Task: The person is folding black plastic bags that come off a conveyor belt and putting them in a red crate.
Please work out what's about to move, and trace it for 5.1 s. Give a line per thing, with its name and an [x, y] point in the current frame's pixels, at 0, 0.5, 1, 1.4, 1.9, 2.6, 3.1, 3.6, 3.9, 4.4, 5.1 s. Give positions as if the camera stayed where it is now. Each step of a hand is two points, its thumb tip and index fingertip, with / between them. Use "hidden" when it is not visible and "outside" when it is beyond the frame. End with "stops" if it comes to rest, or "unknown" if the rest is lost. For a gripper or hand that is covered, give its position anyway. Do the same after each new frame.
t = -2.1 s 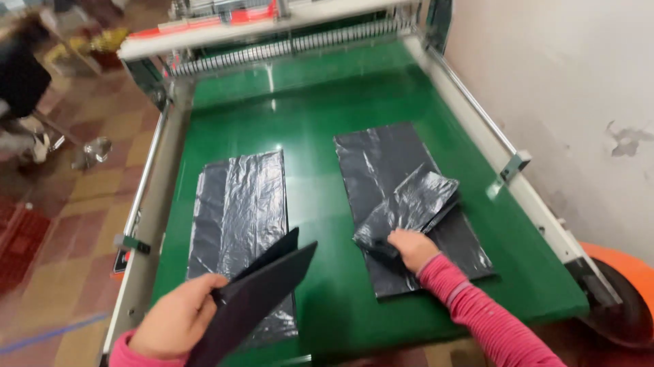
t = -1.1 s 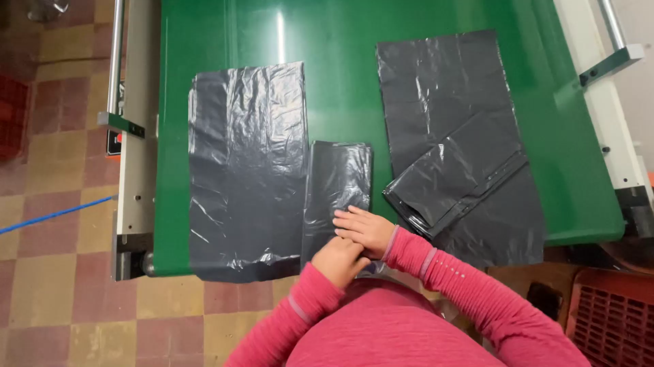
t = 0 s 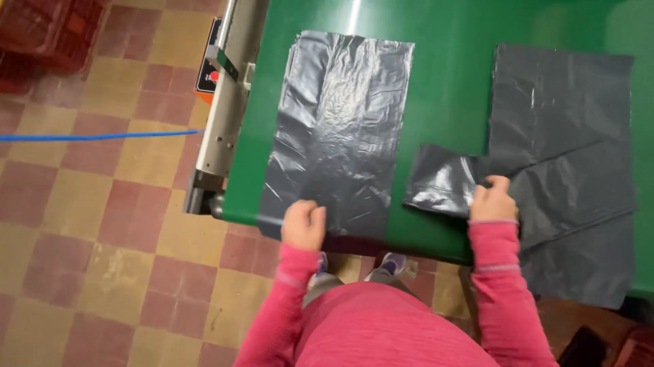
black plastic bag bundle: [450, 183] [486, 153] stops
black plastic bag bundle: [339, 138] [360, 129] [310, 130] [351, 103] [372, 126] [373, 90] [370, 95] [333, 141] [347, 148] [401, 137] [401, 182]
left hand: [319, 210]/[313, 208] [301, 217]/[302, 222] [257, 174]/[268, 179] [294, 85]/[289, 74] [264, 108]/[236, 85] [355, 117]/[344, 89] [360, 103]/[361, 94] [274, 118]/[285, 117] [345, 135]/[340, 106] [344, 165]/[345, 145] [371, 163]/[362, 162]
right hand: [480, 187]/[492, 182] [414, 229]/[409, 226] [429, 174]/[423, 179] [423, 74]/[416, 78] [425, 101]/[436, 88] [420, 70]/[445, 41] [409, 75]/[415, 60] [380, 179]/[374, 164] [336, 138]/[347, 113] [385, 166]/[392, 135] [406, 200]/[401, 193]

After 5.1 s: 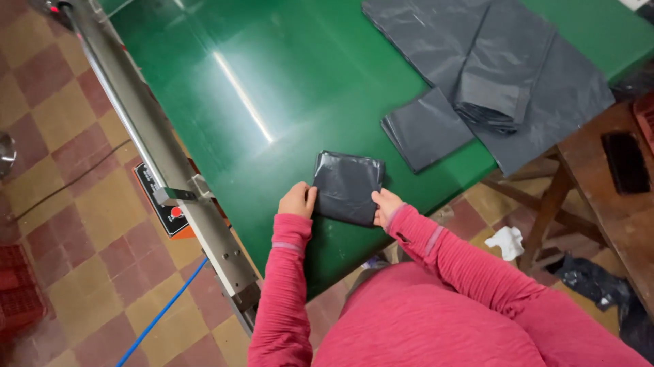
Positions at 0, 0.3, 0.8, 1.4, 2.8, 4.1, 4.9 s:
black plastic bag bundle: [348, 188] [348, 193] [413, 123] [416, 132] [358, 157] stops
black plastic bag bundle: [503, 69] [503, 69] [503, 69] [503, 69] [514, 119] [309, 222] [302, 223]
left hand: [317, 190]/[311, 194] [327, 186]/[314, 185] [382, 135]/[376, 137] [399, 137]/[382, 143] [473, 110]/[499, 114] [287, 251]/[283, 255] [291, 222]/[272, 206]
right hand: [372, 193]/[366, 190] [370, 202]/[367, 200] [442, 108]/[456, 81] [463, 138]/[462, 104] [551, 109]/[534, 101] [336, 226]/[328, 219] [284, 240]/[276, 208]

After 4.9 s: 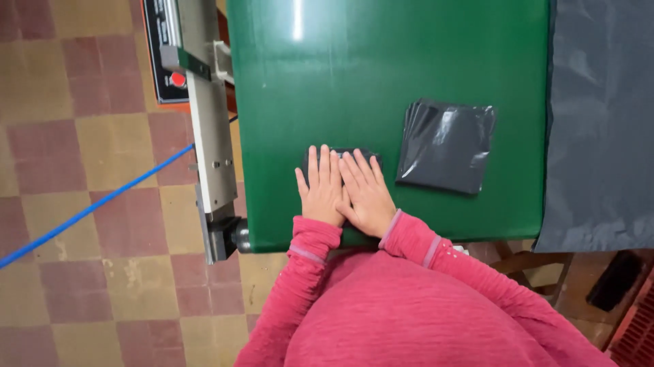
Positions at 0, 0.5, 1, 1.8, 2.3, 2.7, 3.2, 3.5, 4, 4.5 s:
black plastic bag bundle: [342, 178] [339, 186] [318, 200] stops
black plastic bag bundle: [603, 117] [603, 117] [623, 129] [588, 117] [588, 131] [611, 116] [640, 126] [559, 60] [561, 78] [558, 84]
left hand: [344, 179]/[333, 150] [390, 191]/[377, 159] [637, 245]/outside outside outside [592, 271]/[632, 220] [586, 231]/[606, 224] [518, 38]/[549, 48] [520, 81]/[504, 87] [535, 81]/[518, 79]
right hand: [334, 200]/[342, 159] [452, 251]/[443, 243] [591, 246]/[589, 238] [570, 253]/[567, 244] [586, 256]/[587, 253] outside outside outside outside [649, 8]/outside

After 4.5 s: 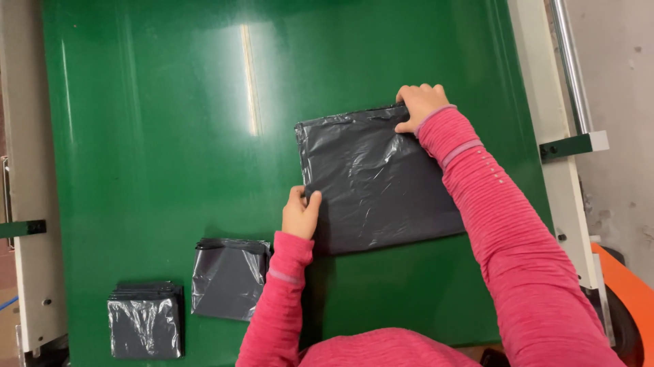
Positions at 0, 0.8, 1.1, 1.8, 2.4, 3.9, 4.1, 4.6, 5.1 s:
black plastic bag bundle: [374, 180] [384, 231] [381, 233] [384, 233] stops
left hand: [317, 195]/[309, 191] [314, 192]/[302, 182] [338, 221]/[337, 209] [343, 245]/[334, 231] [323, 216]/[320, 207] [318, 196]/[318, 192] [316, 193]/[314, 193] [322, 203]/[321, 199] [328, 207]/[323, 207]
right hand: [398, 130]/[401, 103] [351, 193]/[350, 175] [358, 205]/[359, 201] [381, 235]/[387, 219] [383, 240]/[394, 227] [343, 218]/[333, 207] [339, 220]/[337, 205] [322, 212]/[333, 214] [331, 213]/[335, 213]

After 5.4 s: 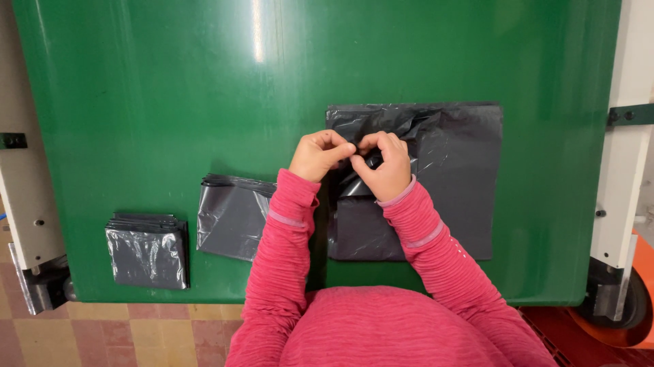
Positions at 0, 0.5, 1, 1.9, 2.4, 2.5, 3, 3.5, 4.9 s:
black plastic bag bundle: [414, 181] [413, 181] [412, 180] [414, 176] [409, 171] [409, 173] [410, 169] [418, 163] [421, 175]
left hand: [350, 147]/[346, 149] [348, 147]/[349, 147] [327, 136]/[322, 137] [346, 126]/[341, 144] [337, 116]/[339, 136] [349, 121]/[345, 139] [328, 108]/[356, 118] [276, 96]/[361, 102] [428, 219]/[430, 205]
right hand: [358, 155]/[365, 154] [360, 153]/[366, 151] [363, 152]/[369, 151] [328, 207]/[328, 200] [324, 208]/[327, 197] [324, 210]/[326, 199] [319, 207]/[323, 197] [321, 215]/[334, 206] [447, 161]/[447, 147]

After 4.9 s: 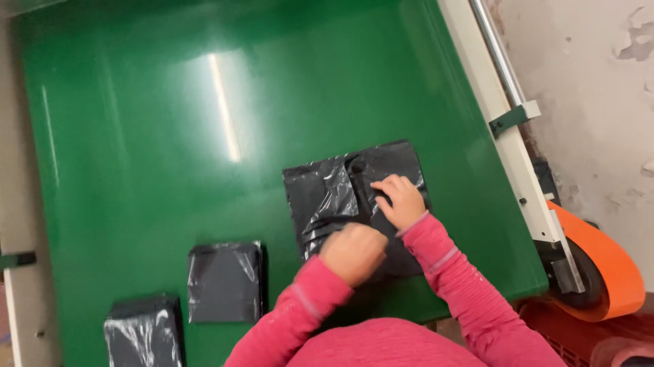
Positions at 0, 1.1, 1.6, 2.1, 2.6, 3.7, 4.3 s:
black plastic bag bundle: [360, 211] [367, 252] [374, 256] [372, 254] [376, 267] [416, 293] [242, 299]
left hand: [375, 247]/[372, 235] [290, 241]/[302, 232] [370, 250]/[359, 224] [351, 264]/[317, 232] [350, 308]/[348, 302] [393, 285]/[384, 278] [203, 307]/[192, 310]
right hand: [379, 195]/[376, 184] [423, 271]/[414, 265] [352, 249]/[358, 219] [398, 243]/[417, 213] [366, 317]/[357, 291] [427, 297]/[424, 284] [261, 293]/[261, 275]

